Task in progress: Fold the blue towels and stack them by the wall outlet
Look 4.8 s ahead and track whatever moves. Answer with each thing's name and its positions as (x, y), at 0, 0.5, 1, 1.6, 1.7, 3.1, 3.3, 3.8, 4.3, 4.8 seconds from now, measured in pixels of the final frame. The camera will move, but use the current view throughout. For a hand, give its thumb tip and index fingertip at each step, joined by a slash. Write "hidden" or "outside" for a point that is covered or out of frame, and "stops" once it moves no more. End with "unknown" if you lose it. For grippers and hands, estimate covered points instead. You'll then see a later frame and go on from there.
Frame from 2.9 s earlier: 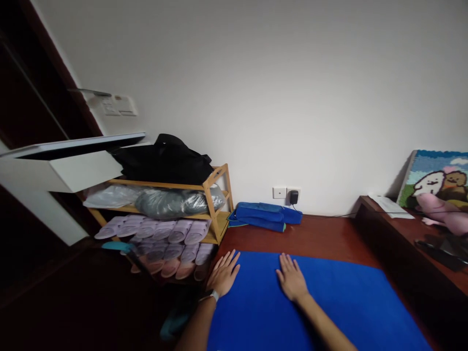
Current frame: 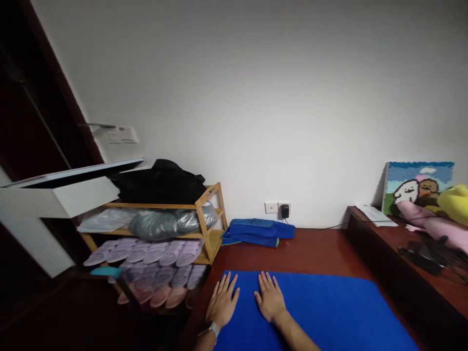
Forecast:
right hand: (255, 291)/(259, 275) (360, 290)/(361, 276) (360, 292)/(360, 278) (275, 285)/(275, 269) (250, 291)/(252, 275) (340, 286)/(342, 273) (279, 286)/(281, 270) (311, 289)/(314, 274) (365, 291)/(368, 278) (308, 282)/(310, 269)

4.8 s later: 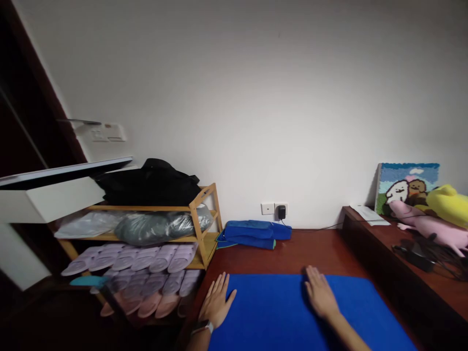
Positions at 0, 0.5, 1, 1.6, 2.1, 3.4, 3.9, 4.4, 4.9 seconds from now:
right hand: (306, 284)/(308, 270) (292, 290)/(293, 275) (358, 296)/(358, 280) (272, 288)/(275, 272) (321, 287)/(322, 274) (342, 350)/(340, 322) outside/(397, 335) (271, 331)/(272, 305) (377, 328)/(376, 308)

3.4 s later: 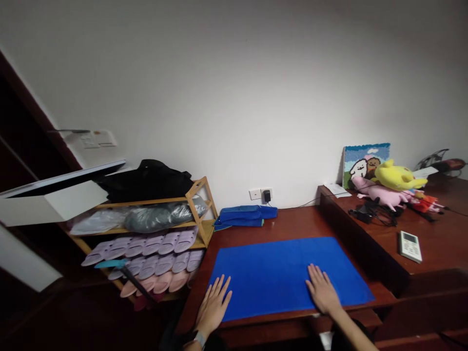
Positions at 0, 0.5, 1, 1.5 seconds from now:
right hand: (307, 281)/(309, 267) (347, 283)/(348, 270) (257, 276)/(258, 262) (334, 267)/(336, 256)

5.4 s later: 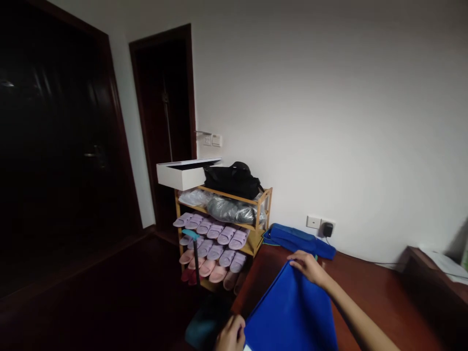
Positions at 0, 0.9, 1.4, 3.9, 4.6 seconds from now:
blue towel: (296, 314) outside outside (362, 309) (362, 309)
left hand: (236, 328)/(244, 330) (344, 304)/(339, 298) (401, 343)/(399, 344) (314, 336)/(304, 316) (308, 320)/(303, 299)
right hand: (290, 261)/(287, 260) outside outside (357, 323)/(356, 307) (354, 315)/(358, 304)

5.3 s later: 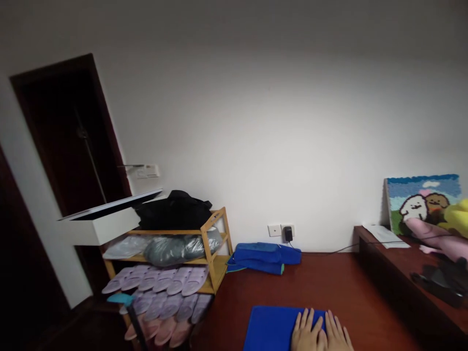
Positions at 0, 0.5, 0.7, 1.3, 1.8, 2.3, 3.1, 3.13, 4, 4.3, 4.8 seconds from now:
right hand: (323, 335)/(324, 318) (325, 337)/(326, 317) (328, 332)/(330, 313) (327, 328)/(329, 309) (330, 328)/(331, 309) (330, 327)/(331, 309) (328, 334)/(329, 314) (328, 334)/(329, 314) (330, 340)/(332, 319) (330, 338)/(332, 318) outside/(337, 334)

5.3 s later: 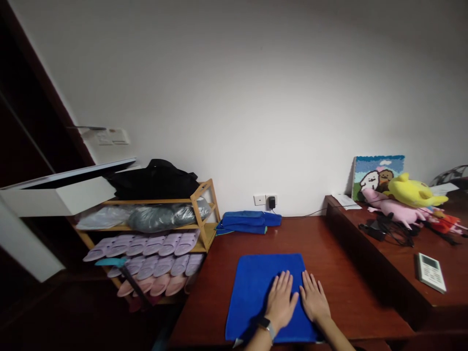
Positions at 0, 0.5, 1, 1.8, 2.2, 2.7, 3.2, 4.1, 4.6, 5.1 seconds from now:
left hand: (292, 292)/(290, 273) (246, 296)/(241, 279) (250, 295)/(246, 278) (241, 305)/(238, 286) (241, 307)/(237, 286) (240, 302)/(238, 283) (281, 272)/(280, 259) (250, 262)/(245, 250) (289, 265)/(287, 253) (251, 261)/(245, 251)
right hand: (301, 288)/(303, 274) (301, 286)/(304, 273) (302, 311)/(305, 293) (302, 313)/(305, 294) (297, 274)/(299, 262) (292, 263)/(296, 252) stops

